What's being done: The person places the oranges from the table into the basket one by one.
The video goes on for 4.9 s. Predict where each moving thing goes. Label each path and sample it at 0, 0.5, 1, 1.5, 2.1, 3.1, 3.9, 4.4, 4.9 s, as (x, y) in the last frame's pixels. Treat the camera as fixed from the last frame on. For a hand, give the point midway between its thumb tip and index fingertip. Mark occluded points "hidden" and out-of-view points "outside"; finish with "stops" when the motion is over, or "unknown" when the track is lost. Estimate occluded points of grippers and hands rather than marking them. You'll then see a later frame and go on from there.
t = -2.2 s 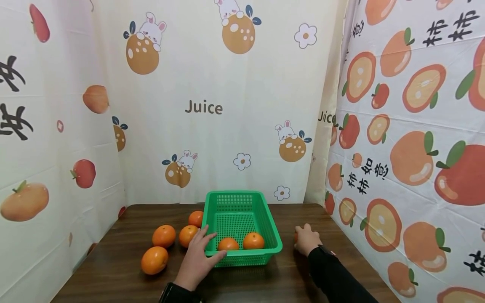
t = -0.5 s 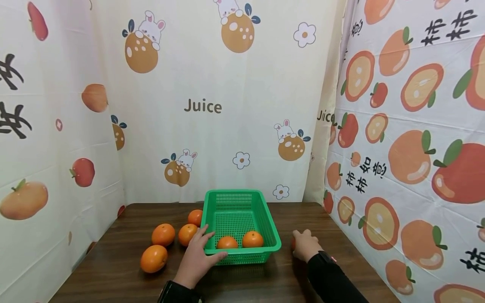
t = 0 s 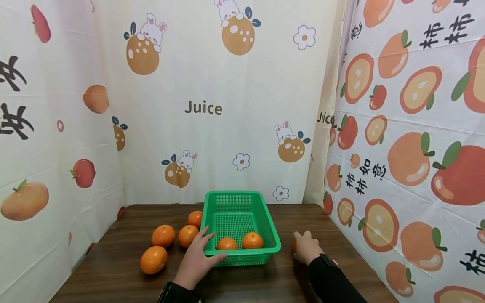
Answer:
orange: (299, 245) (297, 246) (296, 246) (295, 247) (296, 247) (294, 241) (293, 234) (290, 231) (290, 227)
right hand: (295, 247) (292, 245) (289, 249) (288, 252) (288, 252) (287, 246) (286, 238) (284, 235) (283, 231)

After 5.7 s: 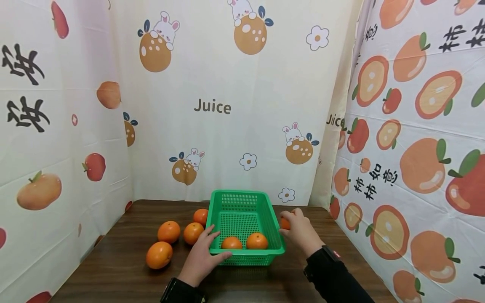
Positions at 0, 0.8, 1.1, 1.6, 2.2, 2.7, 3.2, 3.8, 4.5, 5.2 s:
orange: (287, 223) (278, 220) (276, 221) (273, 220) (269, 221) (265, 221) (263, 222) (261, 227) (259, 232) (257, 234)
right hand: (280, 226) (270, 224) (268, 225) (265, 224) (261, 226) (259, 224) (258, 226) (257, 231) (255, 236) (252, 237)

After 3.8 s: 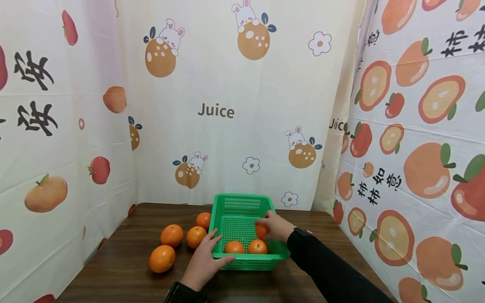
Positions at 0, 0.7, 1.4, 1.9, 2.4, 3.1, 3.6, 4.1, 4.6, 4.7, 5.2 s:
orange: (264, 231) (262, 236) (259, 238) (258, 239) (258, 238) (255, 236) stops
right hand: (260, 235) (258, 240) (255, 241) (254, 241) (255, 241) (259, 232) (266, 230) (266, 236) (268, 238) (268, 237) (268, 242)

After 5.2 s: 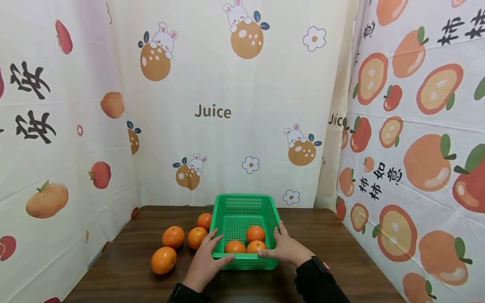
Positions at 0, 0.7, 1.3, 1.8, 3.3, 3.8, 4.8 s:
orange: (164, 260) (164, 260) (164, 260) (164, 260) (171, 258) (174, 259) (181, 259)
left hand: (229, 247) (228, 246) (228, 245) (212, 236) (177, 258) (180, 260) (188, 257)

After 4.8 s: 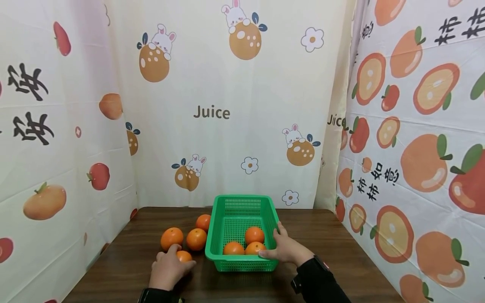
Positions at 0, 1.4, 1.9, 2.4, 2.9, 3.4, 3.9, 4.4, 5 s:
orange: (180, 260) (182, 256) (185, 246) (191, 235) (203, 228) (213, 225) (216, 224) (219, 220) (223, 220)
left hand: (187, 258) (190, 259) (192, 247) (197, 235) (210, 228) (220, 225) (224, 222) (226, 217) (231, 224)

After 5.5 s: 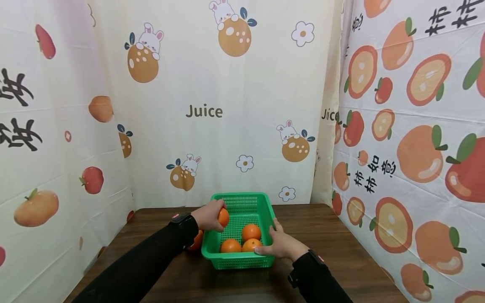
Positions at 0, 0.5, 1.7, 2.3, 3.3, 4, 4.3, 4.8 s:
orange: (221, 218) (224, 221) (224, 229) (225, 232) (225, 234) stops
left hand: (224, 223) (228, 226) (228, 235) (228, 238) (228, 240) stops

